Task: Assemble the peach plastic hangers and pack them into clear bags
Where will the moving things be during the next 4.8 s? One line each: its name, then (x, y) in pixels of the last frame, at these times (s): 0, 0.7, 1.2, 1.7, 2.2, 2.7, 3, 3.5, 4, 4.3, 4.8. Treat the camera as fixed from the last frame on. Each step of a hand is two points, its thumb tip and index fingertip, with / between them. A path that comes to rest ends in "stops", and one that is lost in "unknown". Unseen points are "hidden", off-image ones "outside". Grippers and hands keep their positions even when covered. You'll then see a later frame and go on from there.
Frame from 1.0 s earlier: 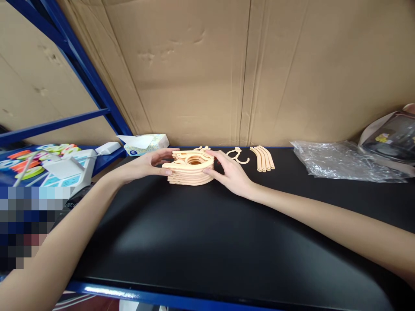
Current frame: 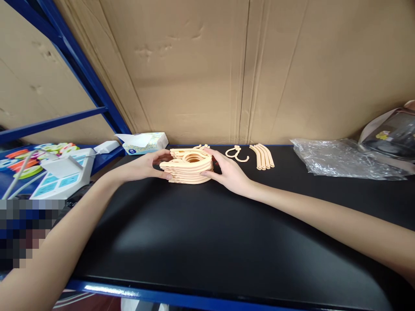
small peach hanger clip piece: hidden hidden hidden hidden hidden hidden hidden (222, 171) (225, 166) stops
small peach hanger clip piece: hidden hidden hidden hidden hidden hidden hidden (218, 169) (222, 164) stops
right hand: (203, 173)/(200, 148) (202, 172)/(201, 148) (202, 171)/(201, 148) (204, 167)/(201, 147) (202, 182)/(202, 153) (209, 152)/(194, 148) (203, 156)/(190, 155) (231, 161)/(213, 165) (235, 153)/(220, 157) (254, 165)/(243, 167) (270, 168)/(260, 163)

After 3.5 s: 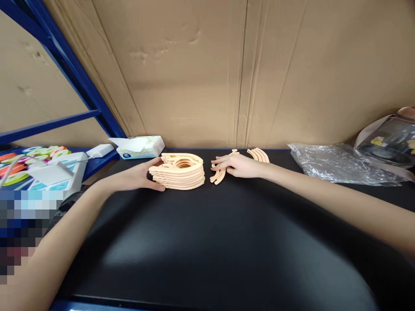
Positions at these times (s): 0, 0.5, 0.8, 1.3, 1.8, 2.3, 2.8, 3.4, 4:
curved peach hanger arm: (261, 155) (261, 155) (261, 155) (266, 157) (267, 159) (271, 158) (272, 159) (277, 160) (279, 160)
curved peach hanger arm: (265, 155) (265, 155) (265, 155) (269, 156) (269, 157) (274, 156) (274, 156) (279, 157) (281, 157)
small peach hanger clip piece: (219, 176) (222, 171) stops
small peach hanger clip piece: (215, 175) (219, 169) stops
right hand: (229, 166)/(211, 170) (233, 158)/(217, 162) (252, 172)/(240, 172) (268, 175)/(258, 169) (269, 172)/(262, 166) (276, 169)/(274, 167) (280, 165)/(287, 169) (293, 165)/(293, 166) (293, 166)/(294, 162)

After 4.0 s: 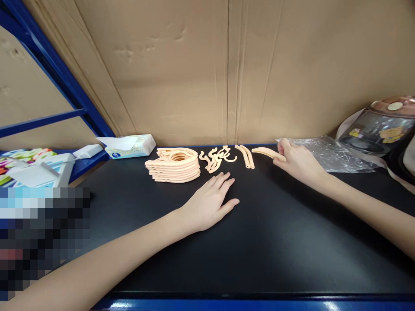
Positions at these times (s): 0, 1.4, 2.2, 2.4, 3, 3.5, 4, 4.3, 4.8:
curved peach hanger arm: (266, 153) (241, 199) (244, 209) (245, 210) (241, 213) stops
curved peach hanger arm: (268, 150) (241, 193) (243, 202) (243, 202) (237, 204) stops
peach hanger hook: (223, 153) (223, 153) (223, 153) (223, 153) (224, 153) (224, 156) (224, 148) (229, 159) (225, 184)
left hand: (239, 201)/(234, 180) (227, 201)/(232, 197) (228, 213)/(235, 203) (235, 205)/(236, 199) (228, 184)/(231, 196) (225, 182)/(229, 180) (229, 181)/(225, 169) (225, 175)/(225, 164) (222, 180)/(230, 183)
right hand: (279, 158)/(280, 154) (249, 202)/(247, 198) (250, 197)/(248, 193) (252, 176)/(252, 176) (226, 160)/(230, 160) (230, 160)/(232, 162) (228, 152)/(231, 154) (237, 158)/(238, 161) (238, 188)/(241, 193)

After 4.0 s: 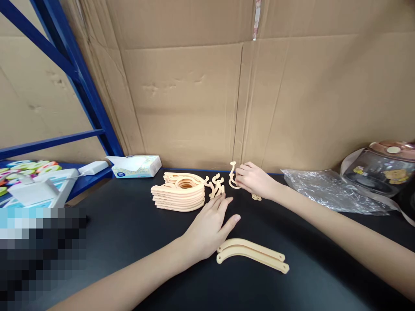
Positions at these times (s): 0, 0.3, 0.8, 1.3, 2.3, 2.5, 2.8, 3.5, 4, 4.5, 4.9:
peach hanger hook: (233, 176) (240, 191) (237, 221) (235, 231) (233, 241) stops
small peach hanger clip piece: (221, 189) (221, 189) (221, 189) (221, 189) (221, 189) (233, 195) (234, 200) (260, 210) (261, 214) (258, 220) (258, 220)
small peach hanger clip piece: (217, 187) (217, 187) (217, 187) (217, 187) (217, 187) (228, 192) (230, 199) (249, 206) (248, 208) (249, 222) (252, 226)
left hand: (239, 216)/(233, 199) (235, 209)/(233, 195) (232, 213)/(239, 217) (228, 221)/(240, 219) (241, 216)/(230, 203) (243, 220)/(236, 207) (230, 207)/(228, 199) (235, 202)/(233, 196) (241, 221)/(253, 214) (237, 219)/(249, 216) (246, 226)/(249, 226)
right hand: (236, 180)/(239, 183) (248, 191)/(248, 193) (248, 225)/(251, 231) (250, 222)/(247, 225) (251, 219)/(246, 223) (250, 218)/(242, 213) (244, 222)/(233, 208) (269, 223)/(261, 226) (269, 220)/(261, 225) (271, 229)/(258, 228) (272, 227)/(258, 227)

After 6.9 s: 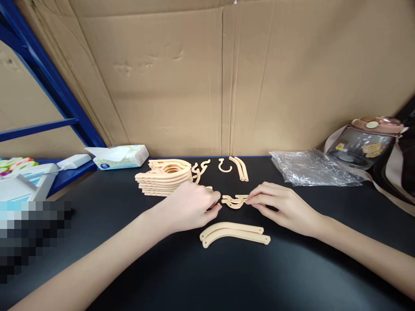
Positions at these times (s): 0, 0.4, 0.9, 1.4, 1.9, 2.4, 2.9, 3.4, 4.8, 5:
curved peach hanger arm: (235, 235) (235, 235) (235, 235) (235, 235) (235, 235) (235, 235) (235, 235) (237, 236) (214, 220) (221, 192)
peach hanger hook: (209, 193) (213, 204) (219, 192) (227, 199) (253, 203) (249, 200) (254, 188) (256, 191) (257, 189) (258, 187)
left hand: (216, 205)/(205, 211) (205, 215)/(209, 217) (215, 213)/(217, 213) (227, 227)/(229, 230) (227, 212)/(230, 219) (224, 199)/(230, 194) (228, 210)/(224, 213) (223, 252)/(209, 232) (223, 186)/(226, 198) (225, 190)/(225, 204)
right hand: (257, 203)/(245, 206) (256, 203)/(245, 207) (259, 202)/(244, 194) (251, 223)/(238, 188) (254, 207)/(242, 206) (251, 203)/(251, 207) (255, 196)/(264, 194) (254, 197)/(252, 191) (253, 195)/(256, 194) (255, 193)/(257, 190)

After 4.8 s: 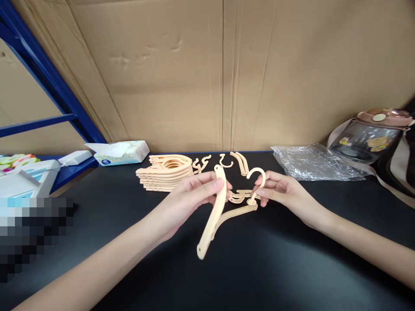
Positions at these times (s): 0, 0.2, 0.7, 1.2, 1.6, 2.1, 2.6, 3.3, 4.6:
curved peach hanger arm: (215, 214) (222, 186) (216, 201) (220, 202) (220, 202) (217, 203) (202, 203) (203, 224) (203, 230)
curved peach hanger arm: (232, 213) (232, 213) (232, 213) (232, 213) (232, 213) (232, 213) (232, 213) (246, 219) (255, 210)
peach hanger hook: (258, 183) (259, 181) (257, 185) (254, 189) (256, 191) (257, 189) (241, 172) (223, 176) (228, 190)
left hand: (224, 181)/(227, 193) (226, 185)/(226, 198) (237, 210)/(236, 213) (241, 215)/(242, 213) (240, 213)/(234, 214) (238, 209)/(232, 213) (229, 197)/(235, 191) (232, 194)/(228, 195) (235, 202)/(233, 208)
right hand: (255, 190)/(257, 188) (257, 188)/(258, 185) (253, 195)/(254, 187) (251, 197)/(249, 189) (249, 201)/(255, 193) (250, 199)/(262, 196) (253, 207)/(242, 195) (249, 220)/(245, 224) (254, 214)/(250, 213)

